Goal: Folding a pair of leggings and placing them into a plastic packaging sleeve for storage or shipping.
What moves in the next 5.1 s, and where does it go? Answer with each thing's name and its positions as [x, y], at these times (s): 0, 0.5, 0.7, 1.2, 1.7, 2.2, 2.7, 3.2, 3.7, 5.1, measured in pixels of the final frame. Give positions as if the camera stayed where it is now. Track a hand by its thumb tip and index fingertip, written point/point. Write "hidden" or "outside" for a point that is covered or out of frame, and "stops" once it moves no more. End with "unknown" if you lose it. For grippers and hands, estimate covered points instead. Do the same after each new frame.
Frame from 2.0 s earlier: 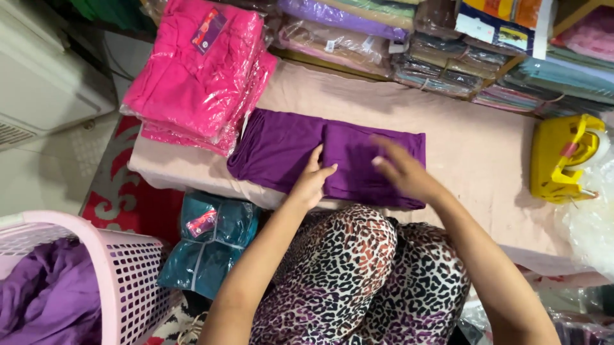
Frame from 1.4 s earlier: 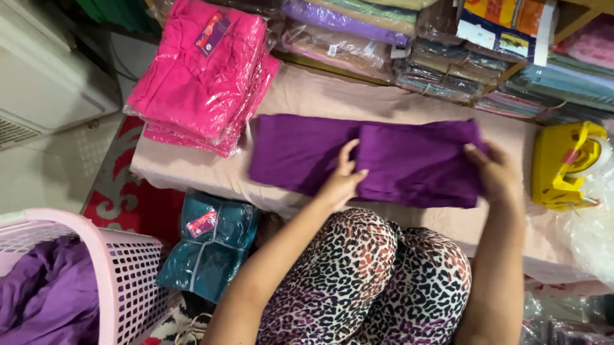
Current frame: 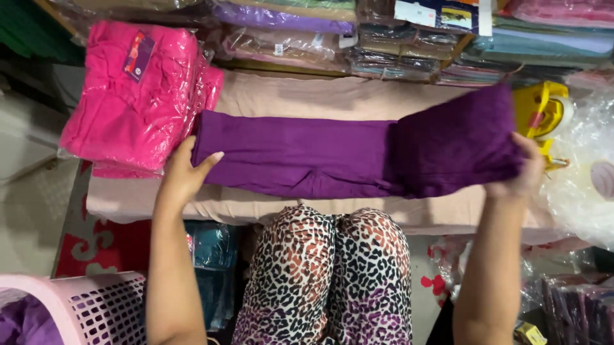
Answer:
yellow tape dispenser: [540, 120] [540, 120] [540, 120] [540, 120] [540, 120] [540, 120] [540, 120] [520, 117] [552, 129] [563, 126]
left hand: [221, 158]/[207, 144] [216, 169]/[203, 135] [228, 168]/[206, 139] [234, 172]/[220, 156] [249, 138]/[232, 131] [229, 130]/[230, 119] [263, 189]/[267, 178] [259, 195]/[260, 164] [260, 195]/[262, 165] [315, 175]/[315, 165]
right hand: [514, 137]/[506, 129] [502, 153]/[495, 138] [490, 158]/[507, 127] [428, 160]/[432, 140] [428, 154]/[432, 135] [421, 157]/[427, 136] [469, 166]/[472, 140] [514, 154]/[550, 153] [551, 165]/[587, 161] [476, 162]/[478, 152]

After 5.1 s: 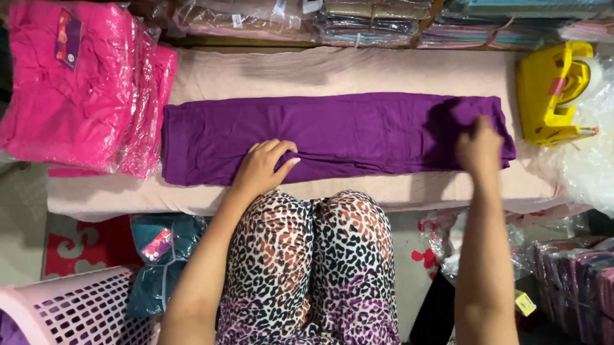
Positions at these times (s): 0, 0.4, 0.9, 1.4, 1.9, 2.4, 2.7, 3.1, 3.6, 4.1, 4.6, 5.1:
purple leggings: [336, 134] [363, 134] [364, 135] [346, 137] [342, 137] [334, 138] [331, 138] [332, 138] [361, 131] [366, 129] [338, 132] [335, 135]
left hand: [296, 161]/[295, 150] [297, 160]/[296, 150] [295, 160]/[292, 150] [294, 161]/[293, 153] [294, 161]/[292, 152] [293, 161]/[290, 153] [294, 161]/[292, 153] [292, 161]/[290, 153] [288, 161]/[286, 154] [286, 168]/[280, 154] [284, 165]/[280, 158] [280, 178]/[272, 157]
right hand: [472, 135]/[475, 123] outside [612, 102]/outside [443, 122]/[451, 119] [504, 112]/[504, 107] [405, 132]/[420, 127] [412, 136]/[431, 130] [430, 124]/[437, 123] unknown

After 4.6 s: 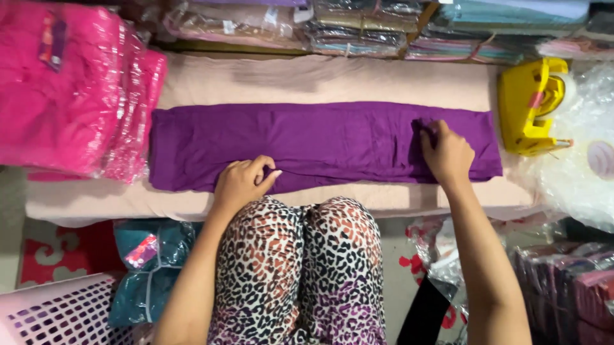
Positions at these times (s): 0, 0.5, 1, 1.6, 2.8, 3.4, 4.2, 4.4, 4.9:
yellow tape dispenser: [533, 105] [533, 105] [533, 105] [533, 105] [533, 105] [533, 105] [559, 110] [558, 110] [553, 112]
left hand: [273, 175]/[269, 168] [269, 188]/[261, 167] [260, 202]/[264, 185] [271, 182]/[279, 165] [348, 143]/[357, 108] [495, 137]/[494, 104] [516, 132]/[500, 133] [524, 135]/[505, 132] [519, 124]/[499, 124]
right hand: [423, 135]/[433, 130] [415, 144]/[420, 119] [345, 197]/[342, 190] [333, 172]/[333, 164] [430, 145]/[460, 114] [533, 159]/[579, 154] [540, 149]/[584, 153] [540, 149]/[585, 153] [532, 143]/[575, 145]

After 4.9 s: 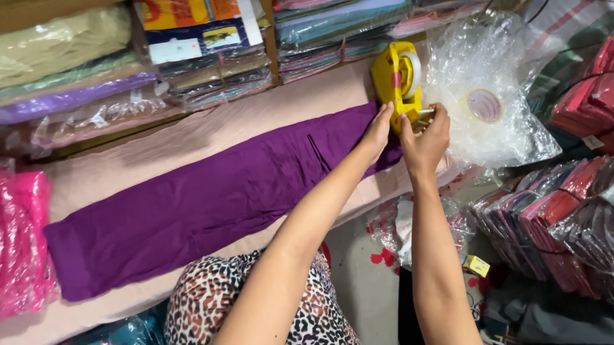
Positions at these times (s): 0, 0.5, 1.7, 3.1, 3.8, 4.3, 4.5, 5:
yellow tape dispenser: [398, 85] [305, 98] [199, 147] [202, 144] [208, 147] [360, 89] [410, 76] [425, 75]
left hand: [389, 101]/[382, 103] [305, 125]/[304, 114] [230, 190]/[227, 174] [233, 189]/[225, 170] [181, 211]/[148, 188] [179, 209]/[143, 187] stops
right hand: [403, 114]/[434, 104] [319, 135]/[347, 118] [227, 167]/[234, 173] [239, 189]/[257, 162] [221, 182]/[241, 165] [365, 126]/[383, 94] [412, 102]/[433, 95] [436, 103]/[446, 93]

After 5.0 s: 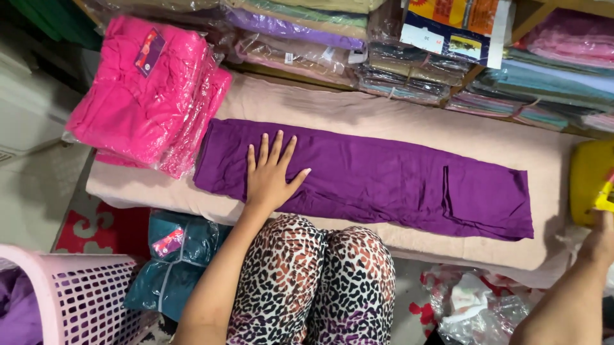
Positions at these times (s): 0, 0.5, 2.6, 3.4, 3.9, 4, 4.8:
purple leggings: [365, 178] [365, 178] [345, 176] [299, 172] [299, 172] [299, 172] [307, 175]
left hand: [307, 172]/[293, 137] [289, 166]/[280, 139] [277, 178]/[271, 151] [274, 176]/[263, 150] [202, 204]/[176, 189] [203, 202]/[176, 192] [245, 183]/[228, 172]
right hand: [591, 217]/[607, 214] [531, 199]/[563, 184] [433, 164]/[441, 160] [300, 176]/[308, 145] [247, 183]/[244, 146] [221, 186]/[218, 149] [229, 149]/[231, 147]

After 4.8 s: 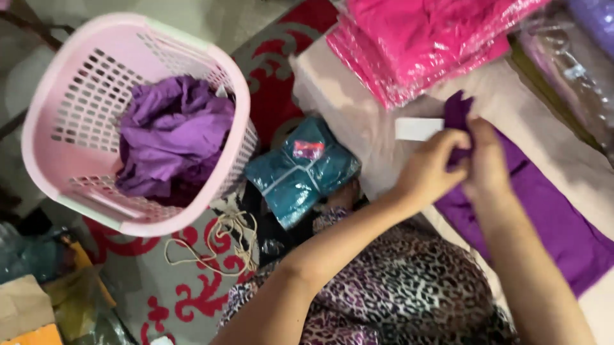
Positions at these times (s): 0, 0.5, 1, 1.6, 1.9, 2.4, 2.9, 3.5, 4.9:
purple leggings: [523, 206] [546, 241] [539, 248] [598, 207] [485, 155] [465, 151] stops
left hand: [463, 167]/[463, 145] [501, 243]/[545, 251] [501, 238]/[507, 224] [538, 192]/[540, 178] [445, 196]/[445, 188] [466, 131]/[476, 100] [457, 131]/[456, 112] [468, 134]/[482, 106] outside
right hand: [472, 121]/[467, 119] [606, 262]/[603, 256] [581, 272]/[612, 278] outside [559, 91]/[559, 58] [471, 129]/[503, 104] [473, 141]/[510, 113] [478, 132]/[501, 104] outside

